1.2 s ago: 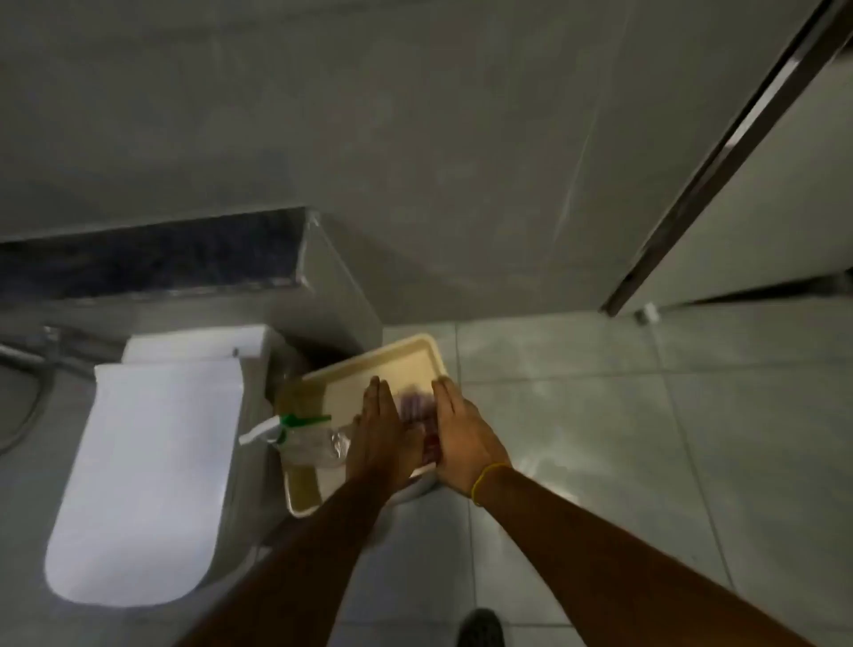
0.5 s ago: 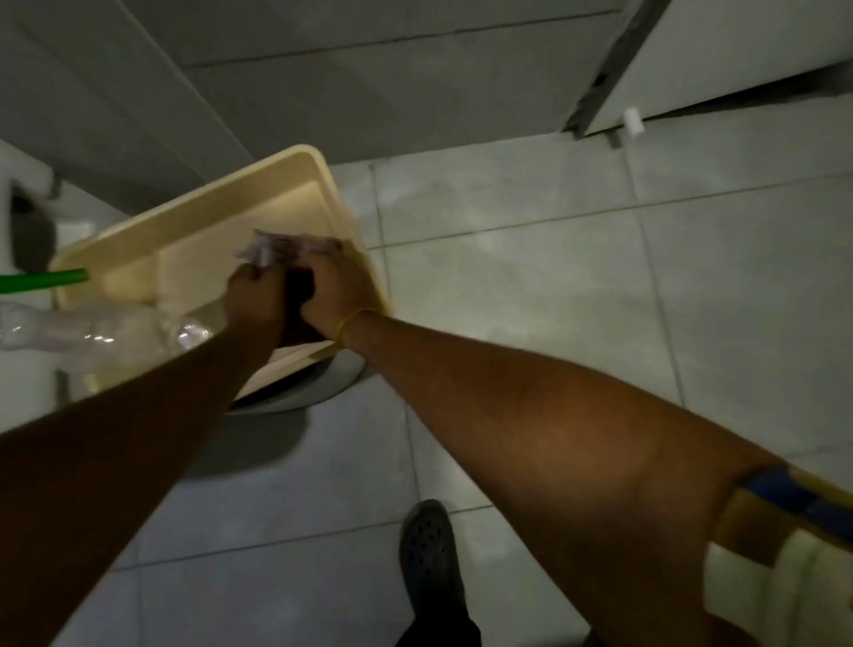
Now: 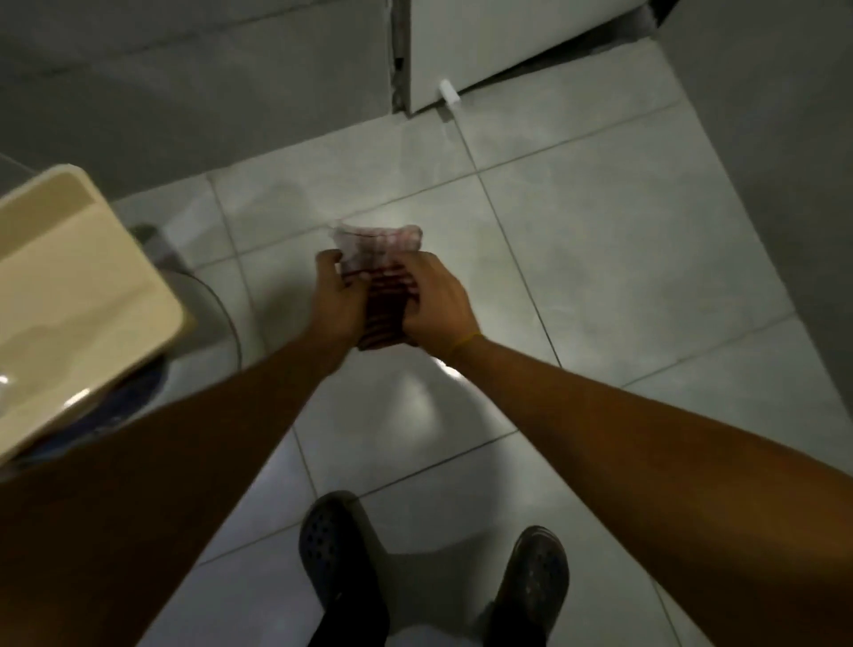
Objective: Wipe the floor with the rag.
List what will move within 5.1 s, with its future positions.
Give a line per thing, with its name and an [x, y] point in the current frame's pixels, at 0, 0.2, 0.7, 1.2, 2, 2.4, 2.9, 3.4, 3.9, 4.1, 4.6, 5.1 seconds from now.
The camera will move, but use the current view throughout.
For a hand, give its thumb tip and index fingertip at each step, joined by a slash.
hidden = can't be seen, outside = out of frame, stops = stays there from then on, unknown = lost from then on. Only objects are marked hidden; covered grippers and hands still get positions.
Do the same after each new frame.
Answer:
red and white striped rag: [382, 284] [489, 352] [503, 407] [495, 398] [507, 427] [555, 357] [508, 418] [540, 352] [556, 429] [552, 360] [547, 420] [496, 399]
left hand: [359, 281]/[350, 262] [471, 349]/[466, 333] [475, 429]/[464, 401] [474, 434]/[459, 397] [473, 435]/[458, 399] [476, 436]/[456, 399] [474, 435]/[456, 399] [476, 437]/[456, 400] [477, 437]/[456, 400] [478, 438]/[457, 401] [478, 437]/[458, 398] [476, 430]/[458, 395]
right hand: [395, 304]/[387, 262] [496, 377]/[498, 329] [488, 425]/[506, 393] [479, 426]/[498, 394] [475, 451]/[509, 432] [526, 364]/[566, 357] [486, 448]/[517, 420] [510, 368]/[546, 353] [536, 450]/[561, 423] [522, 381]/[552, 357] [531, 454]/[547, 419] [494, 438]/[500, 401]

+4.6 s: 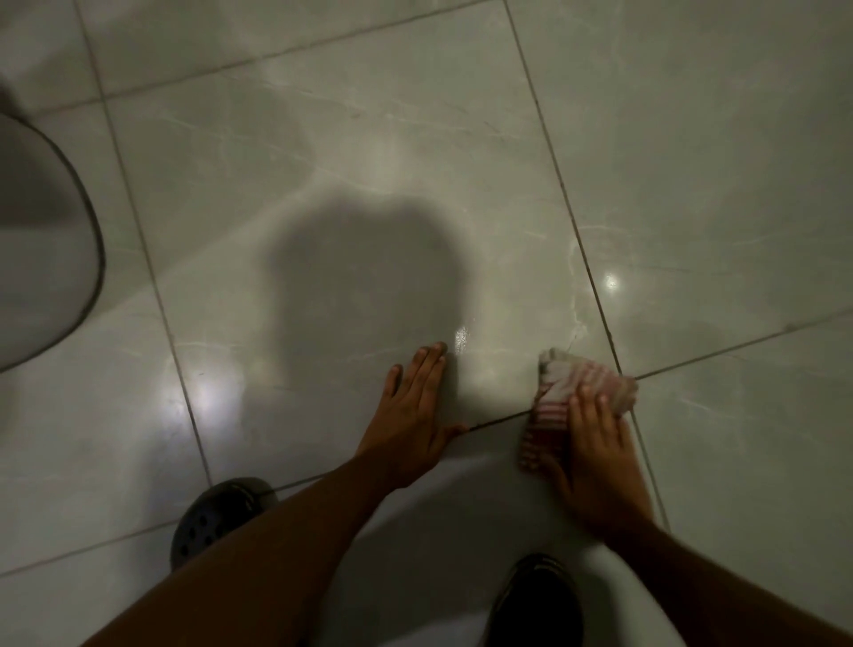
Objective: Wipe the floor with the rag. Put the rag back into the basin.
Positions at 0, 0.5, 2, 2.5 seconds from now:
red and white striped rag: [573, 400] [499, 363] outside outside
left hand: [463, 417]/[438, 355] [461, 406]/[439, 351] outside outside
right hand: [544, 449]/[573, 399] [489, 420]/[504, 366] outside outside

